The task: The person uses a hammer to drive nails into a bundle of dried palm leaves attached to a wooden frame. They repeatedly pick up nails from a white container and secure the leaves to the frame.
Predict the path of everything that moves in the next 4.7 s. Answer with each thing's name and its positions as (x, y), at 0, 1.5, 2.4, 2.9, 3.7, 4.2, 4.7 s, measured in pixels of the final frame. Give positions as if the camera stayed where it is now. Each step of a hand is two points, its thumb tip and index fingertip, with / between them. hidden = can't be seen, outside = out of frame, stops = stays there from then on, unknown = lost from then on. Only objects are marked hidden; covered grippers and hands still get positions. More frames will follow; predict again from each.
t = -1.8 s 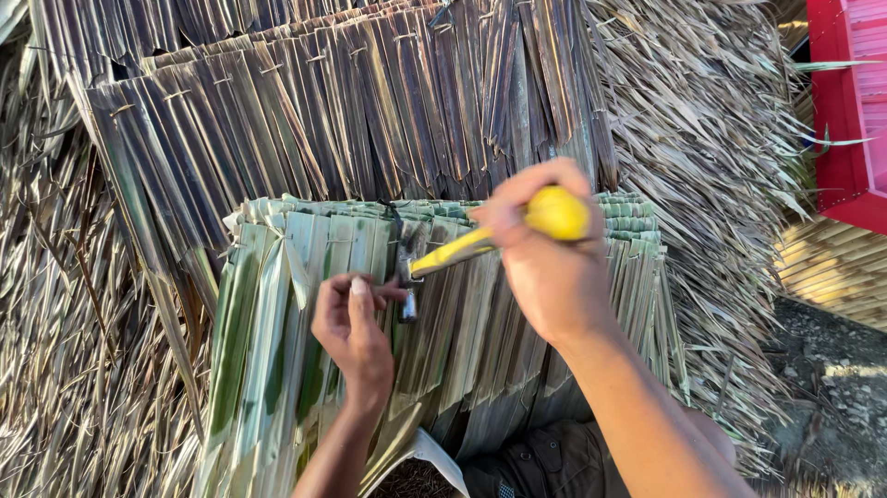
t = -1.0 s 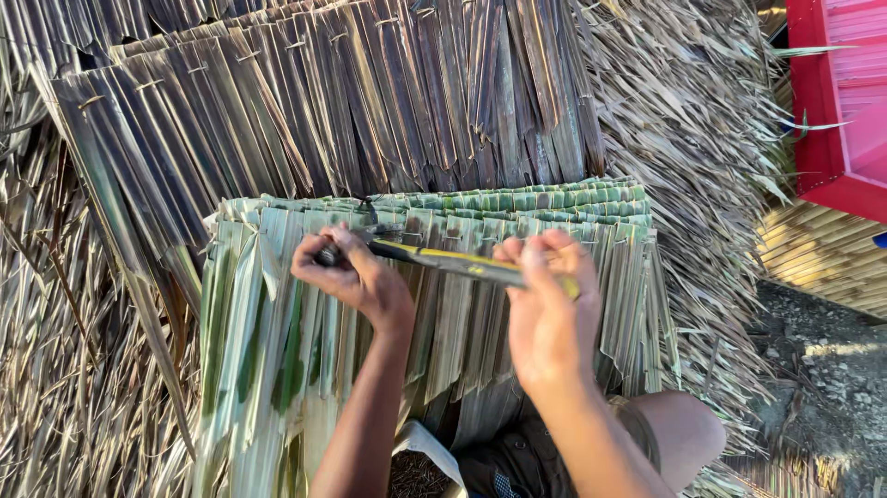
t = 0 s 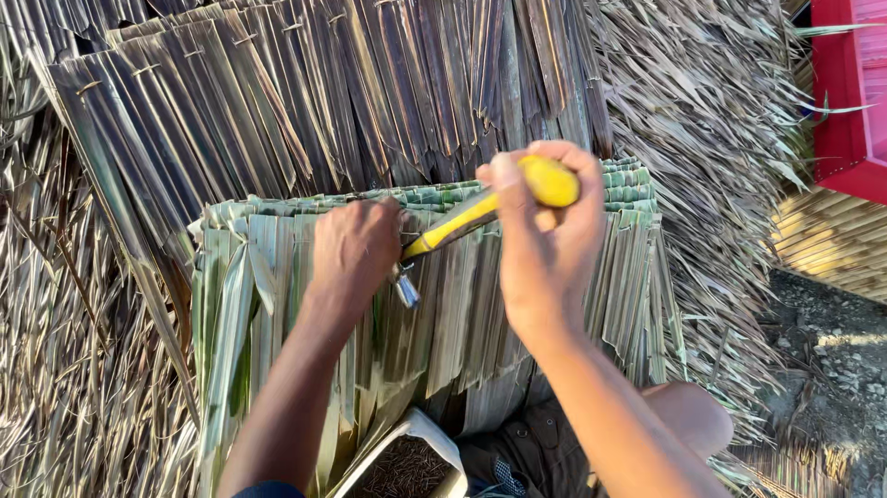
yellow and black claw hammer: (464, 221) (476, 360) (471, 355) (471, 360) (500, 365) (509, 377) (543, 403)
black tie strap: hidden (318, 267) (331, 271) (335, 263) (342, 250) (349, 249) hidden
left hand: (396, 212)/(387, 215) (334, 300)/(340, 288) (324, 272)/(345, 255) (336, 280)/(343, 276) (358, 248)/(370, 237) (341, 225)/(341, 213) outside/(413, 493)
right hand: (490, 180)/(521, 157) (469, 384)/(494, 392) (459, 388)/(485, 400) (462, 392)/(485, 399) (485, 400)/(499, 409) (494, 405)/(509, 414) (520, 432)/(538, 453)

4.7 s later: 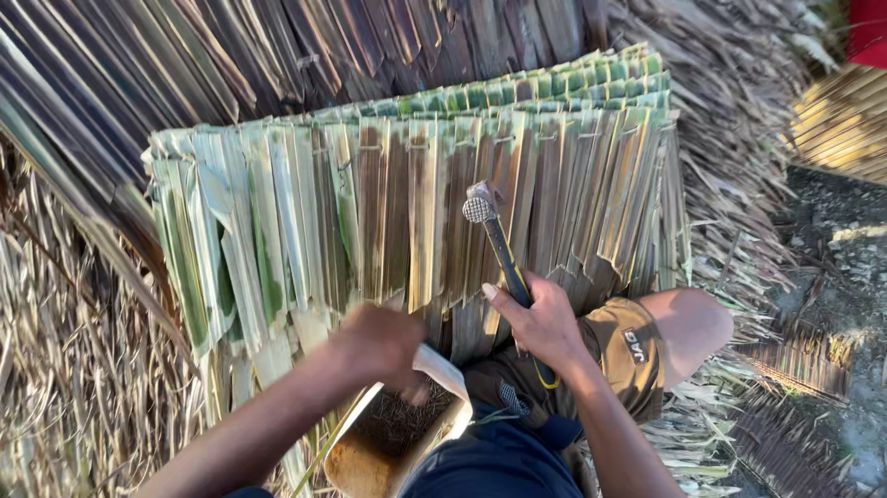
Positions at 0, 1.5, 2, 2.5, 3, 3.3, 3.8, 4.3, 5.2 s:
yellow and black claw hammer: (507, 266) outside outside outside outside outside outside outside outside
green and orange palm leaf panel: (409, 228) (409, 228) (528, 405) (652, 417) outside outside outside outside outside
left hand: (407, 393)/(391, 362) outside (560, 379)/(571, 334) (743, 397)/(767, 398) outside outside outside outside outside
right hand: (487, 296)/(504, 310) outside outside outside outside outside outside outside outside

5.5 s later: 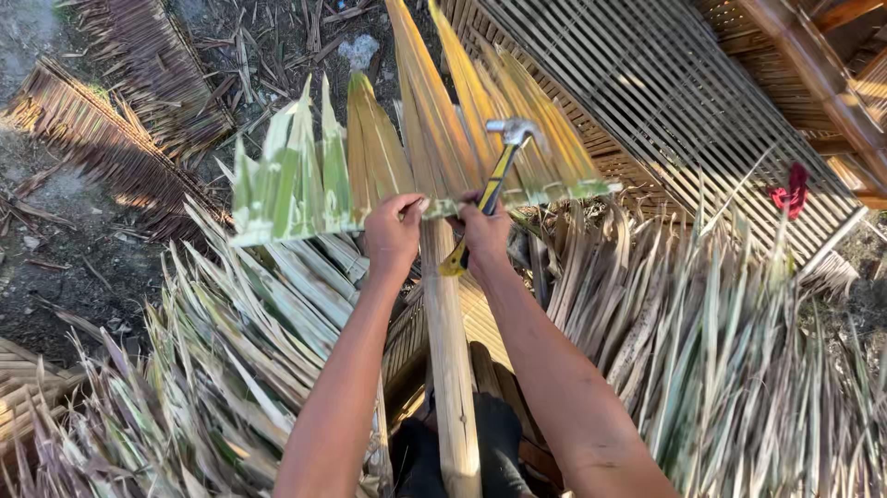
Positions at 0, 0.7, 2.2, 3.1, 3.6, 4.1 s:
yellow and black claw hammer: (491, 191) (507, 239) (525, 246) (554, 242) (554, 246) (525, 228)
green and orange palm leaf panel: (416, 152) (419, 139) (398, 131) (396, 135) (391, 130) (384, 118)
left hand: (422, 208)/(419, 200) (449, 194)/(450, 188) (489, 199)/(492, 198) (473, 210)/(482, 184) (470, 209)/(481, 184) (460, 202)/(464, 170)
right hand: (460, 207)/(465, 199) (494, 258)/(502, 247) (522, 263)/(512, 278) (537, 272)/(524, 279) (527, 261)/(518, 265) (516, 243)/(511, 259)

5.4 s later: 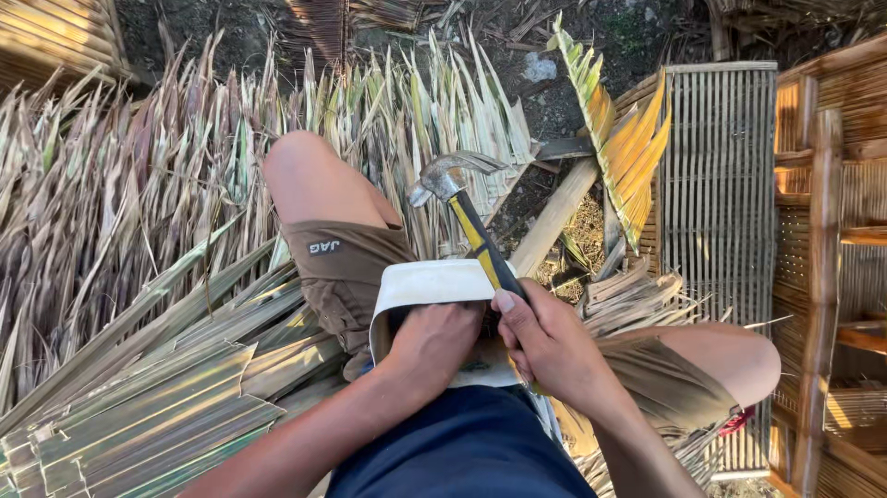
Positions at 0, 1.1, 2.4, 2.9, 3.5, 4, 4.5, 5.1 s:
yellow and black claw hammer: (485, 252) (569, 198) (564, 186) (557, 179) (559, 196) (559, 172) (557, 180) (567, 196)
green and orange palm leaf panel: (621, 145) (573, 129) (561, 144) (567, 142) (564, 142) (569, 142) (569, 143) (567, 134)
left hand: (471, 322)/(474, 303) (534, 149)/(536, 146) (531, 182)/(533, 177) (530, 181)/(529, 175) (520, 181)/(523, 156) (516, 201)/(525, 167) (520, 199)/(527, 163) (526, 188)/(528, 180)
right hand: (504, 301)/(497, 322) (565, 205)/(559, 223) (560, 197)/(560, 214) (555, 192)/(560, 204) (558, 204)/(566, 216) (559, 177)/(566, 192) (559, 189)/(566, 201) (563, 207)/(557, 224)

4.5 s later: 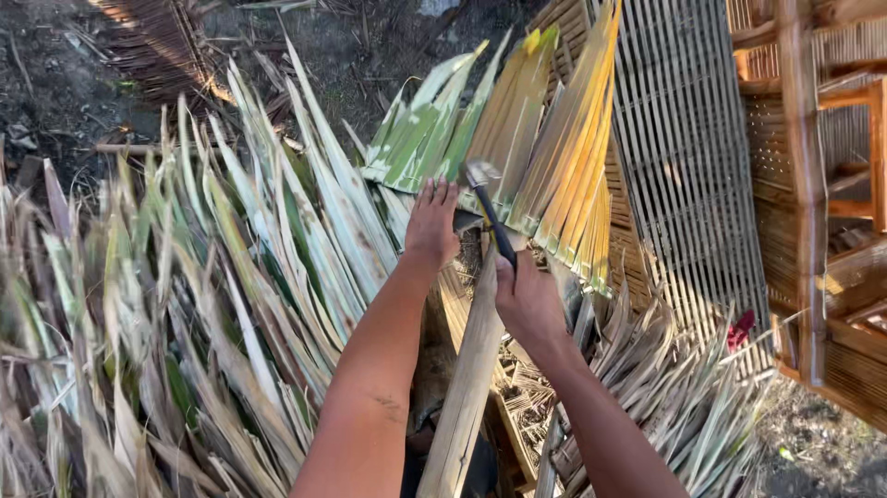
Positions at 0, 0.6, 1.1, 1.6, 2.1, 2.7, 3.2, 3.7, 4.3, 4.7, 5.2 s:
yellow and black claw hammer: (499, 235) (517, 268) (489, 319) outside outside (529, 318) (489, 235) (478, 226) (493, 183) (504, 202) (470, 227)
green and orange palm leaf panel: (510, 138) (505, 124) (530, 215) (530, 215) (530, 215) (530, 215) (496, 135) (496, 125) (494, 131) (489, 123) (493, 138)
left hand: (453, 228)/(453, 172) (458, 214)/(459, 196) (348, 343)/(361, 319) outside outside (434, 321)/(432, 314) (443, 185)/(449, 180) (452, 186)/(458, 184) (442, 225)/(427, 165) (441, 222)/(429, 168) (436, 224)/(424, 172)
right hand: (503, 256)/(517, 265) (513, 291)/(508, 312) (489, 351)/(483, 379) outside outside (526, 342)/(525, 370) (489, 257)/(502, 274) (474, 244)/(490, 264) (490, 228)/(502, 239) (487, 244)/(493, 247) (466, 246)/(483, 260)

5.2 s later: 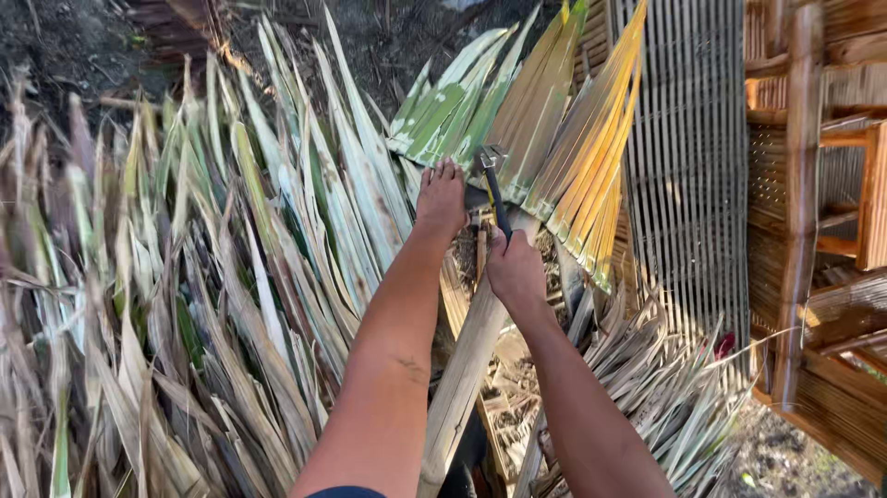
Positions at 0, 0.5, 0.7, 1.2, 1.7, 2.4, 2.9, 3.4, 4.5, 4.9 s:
yellow and black claw hammer: (500, 210) (381, 381) outside outside hidden hidden (622, 377) (516, 361) (617, 246) (549, 226)
green and orange palm leaf panel: (527, 131) (623, 206) stops
green and tan palm leaf panel: outside outside outside outside hidden hidden (489, 311) (352, 334) (556, 163) (506, 140)
left hand: (460, 209)/(455, 157) (300, 326)/(317, 305) outside outside unknown
right hand: (495, 227)/(507, 243) (399, 416)/(411, 436) outside outside unknown

